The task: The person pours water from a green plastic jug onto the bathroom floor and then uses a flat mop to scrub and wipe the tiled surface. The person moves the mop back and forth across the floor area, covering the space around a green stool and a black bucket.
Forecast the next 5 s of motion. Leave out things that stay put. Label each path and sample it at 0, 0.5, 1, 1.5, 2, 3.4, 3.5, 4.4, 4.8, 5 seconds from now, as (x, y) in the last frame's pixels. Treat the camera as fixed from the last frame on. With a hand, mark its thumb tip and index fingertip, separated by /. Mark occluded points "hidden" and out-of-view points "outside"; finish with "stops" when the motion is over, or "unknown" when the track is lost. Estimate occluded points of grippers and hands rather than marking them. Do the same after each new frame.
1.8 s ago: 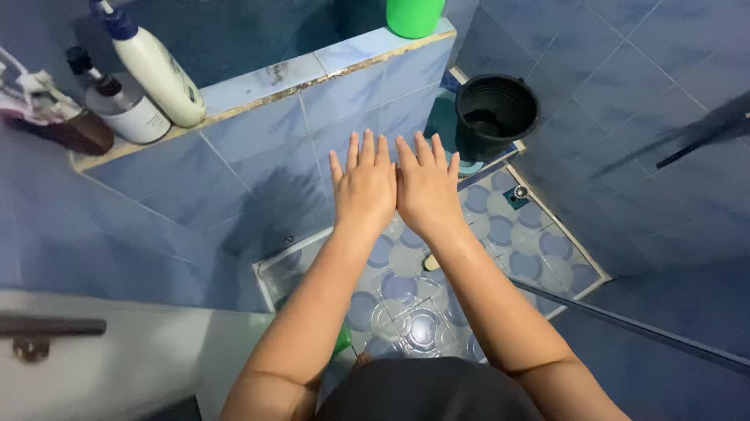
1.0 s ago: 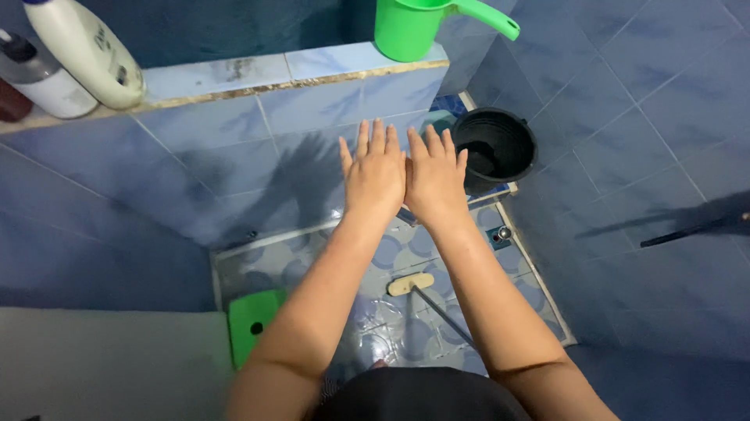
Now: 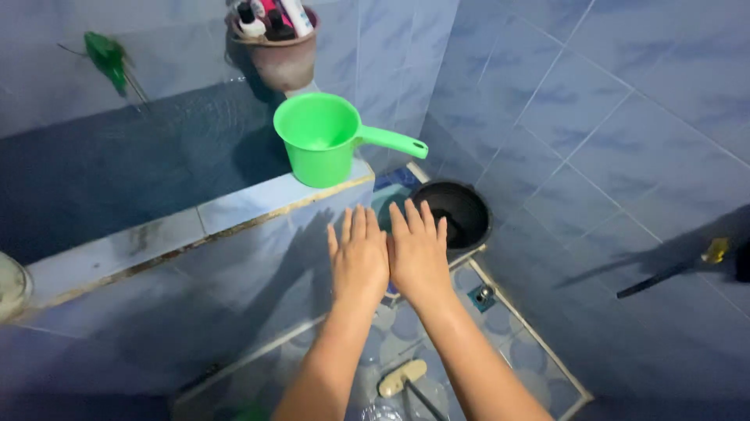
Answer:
green plastic jug with long handle: (323, 138) (323, 138) (349, 133) (272, 138) (266, 158) (290, 226) (294, 231) (339, 289) (333, 296) (327, 324)
left hand: (383, 231)/(369, 213) (378, 190)/(360, 146) (379, 178)/(354, 154) (291, 186)/(267, 176) (230, 232)/(217, 217) (288, 273)/(300, 272) (295, 276)/(308, 277) (300, 300)/(307, 319) (331, 326)/(311, 321) (314, 358)/(281, 330)
right hand: (389, 237)/(393, 207) (385, 190)/(402, 145) (401, 182)/(411, 150) (308, 203)/(312, 166) (266, 203)/(261, 182) (290, 317)/(301, 314) (293, 321)/(305, 318) (340, 363)/(342, 373) (352, 358)/(328, 384) (352, 350)/(348, 347)

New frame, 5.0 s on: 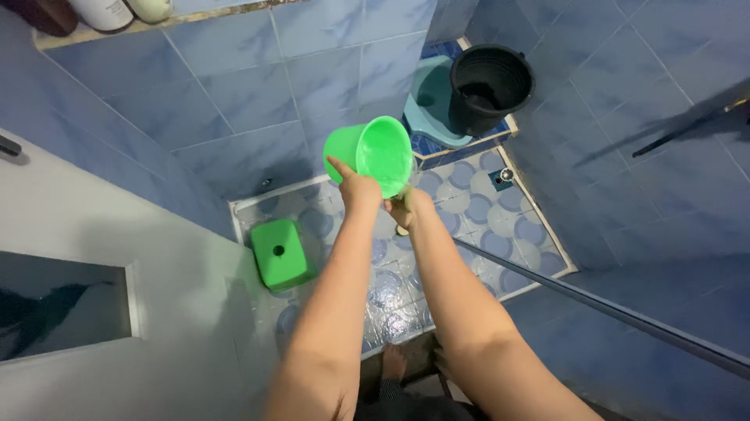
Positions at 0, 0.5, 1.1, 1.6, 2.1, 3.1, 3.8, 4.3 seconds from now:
green plastic jug with long handle: (371, 157) (362, 139) (328, 99) (295, 1) outside outside hidden hidden
long-handled flat mop: (560, 289) (560, 289) (560, 289) (560, 289) (560, 289) (560, 289) (560, 289) outside
left hand: (363, 183)/(329, 159) (360, 171)/(337, 170) (326, 122)/(340, 133) (312, 30)/(282, 28) (280, 16)/(252, 22) (295, 90)/(314, 90) (529, 269)/(537, 261) (579, 322)/(602, 310)
right hand: (391, 189)/(387, 186) (388, 181)/(389, 186) (347, 157)/(356, 162) (304, 62)/(308, 70) (292, 19)/(284, 42) (400, 143)/(401, 131) (538, 269)/(537, 260) (566, 314)/(550, 314)

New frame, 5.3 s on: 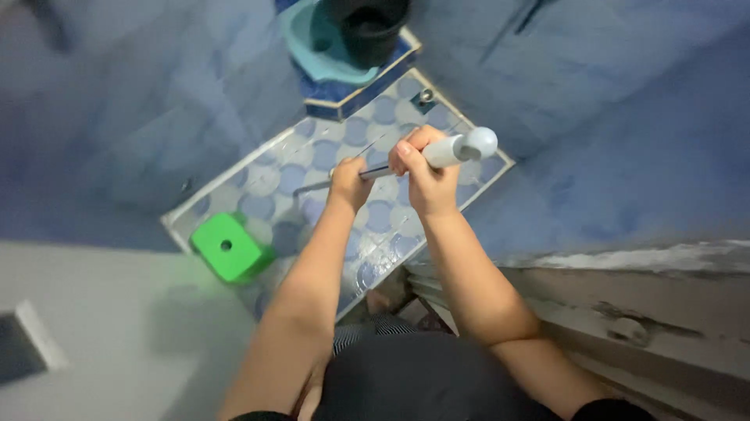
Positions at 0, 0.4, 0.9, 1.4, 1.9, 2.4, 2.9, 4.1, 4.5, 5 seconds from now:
long-handled flat mop: (382, 171) (363, 192) (399, 195) (391, 194) (392, 197) (394, 198) (395, 198) stops
left hand: (370, 180)/(365, 178) (366, 191)/(361, 194) (398, 196)/(388, 194) (400, 187)/(386, 192) (399, 188)/(387, 196) (403, 190)/(387, 199) (404, 188)/(388, 200) (405, 194)/(391, 203) (409, 198)/(392, 206) (409, 192)/(393, 200)
right hand: (397, 146)/(406, 167) (340, 179)/(359, 201) (385, 192)/(407, 214) (374, 194)/(393, 221) (382, 194)/(399, 224) (387, 197)/(404, 228) (390, 199)/(406, 228) (396, 200)/(411, 231) stops

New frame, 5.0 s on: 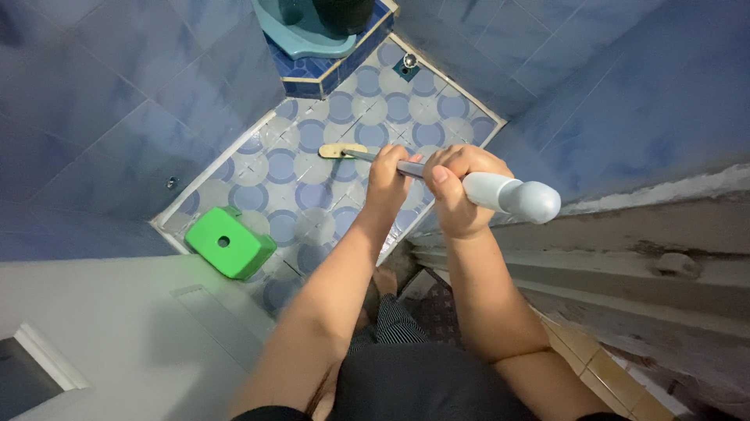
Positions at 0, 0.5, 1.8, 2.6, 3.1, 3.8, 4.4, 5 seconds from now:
long-handled flat mop: (410, 168) (408, 168) (378, 163) (399, 192) (360, 223) (369, 284) (351, 298) (303, 285)
left hand: (421, 157)/(404, 167) (419, 156)/(402, 168) (394, 155)/(384, 167) (412, 181)/(393, 197) (382, 197)/(366, 213) (377, 236)/(375, 258) (400, 264)/(396, 274) (359, 266)/(353, 273)
right hand: (431, 161)/(444, 196) (428, 159)/(444, 192) (369, 163)/(387, 186) (395, 208)/(419, 228) (353, 259)/(387, 264) (388, 340)/(412, 345) (378, 354)/(409, 350) (330, 326)/(357, 330)

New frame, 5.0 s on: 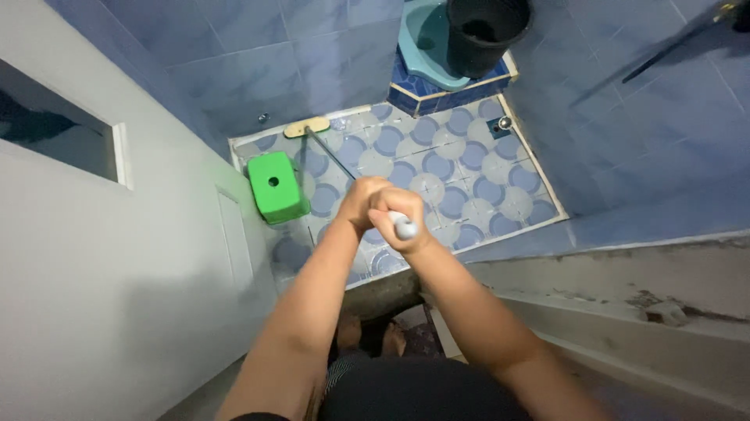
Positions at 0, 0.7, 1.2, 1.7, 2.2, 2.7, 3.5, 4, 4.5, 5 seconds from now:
long-handled flat mop: (355, 180) (340, 167) (326, 172) (329, 179) (369, 169) (383, 206) (411, 202) (428, 179) (441, 153) (434, 143)
left hand: (398, 202)/(391, 206) (390, 175)/(386, 183) (358, 191)/(351, 194) (361, 193)/(351, 197) (411, 192)/(401, 198) (414, 217)/(403, 223) (443, 225)/(435, 230) (450, 215)/(438, 219) (460, 187)/(449, 192) (453, 189)/(443, 192)
right hand: (368, 207)/(384, 225) (353, 185)/(375, 203) (312, 193)/(335, 208) (327, 200)/(344, 214) (381, 192)/(397, 214) (362, 235)/(383, 251) (418, 230)/(430, 252) (420, 214)/(429, 234) (435, 180)/(447, 201) (426, 176)/(441, 195)

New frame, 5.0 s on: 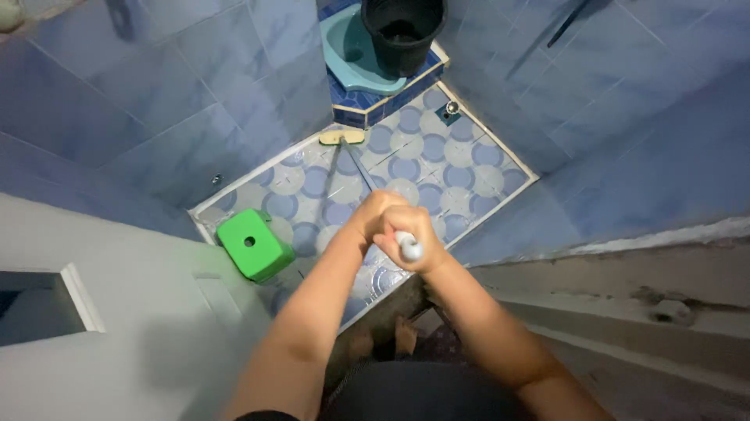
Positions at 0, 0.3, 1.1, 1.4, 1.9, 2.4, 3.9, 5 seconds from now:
long-handled flat mop: (374, 191) (389, 243) (416, 209) (421, 203) (441, 173) (481, 151) (476, 167) (543, 130)
left hand: (410, 222)/(401, 227) (435, 267)/(422, 272) (458, 236)/(453, 241) (455, 238)/(444, 241) (456, 207)/(445, 209) (488, 190)/(473, 190) (482, 208)/(467, 213) (533, 162)/(512, 165)
right hand: (370, 236)/(392, 248) (392, 295)/(426, 310) (424, 253)/(445, 276) (418, 244)/(436, 262) (434, 203)/(452, 223) (478, 178)/(490, 198) (473, 191)/(483, 214) (545, 134)/(544, 156)

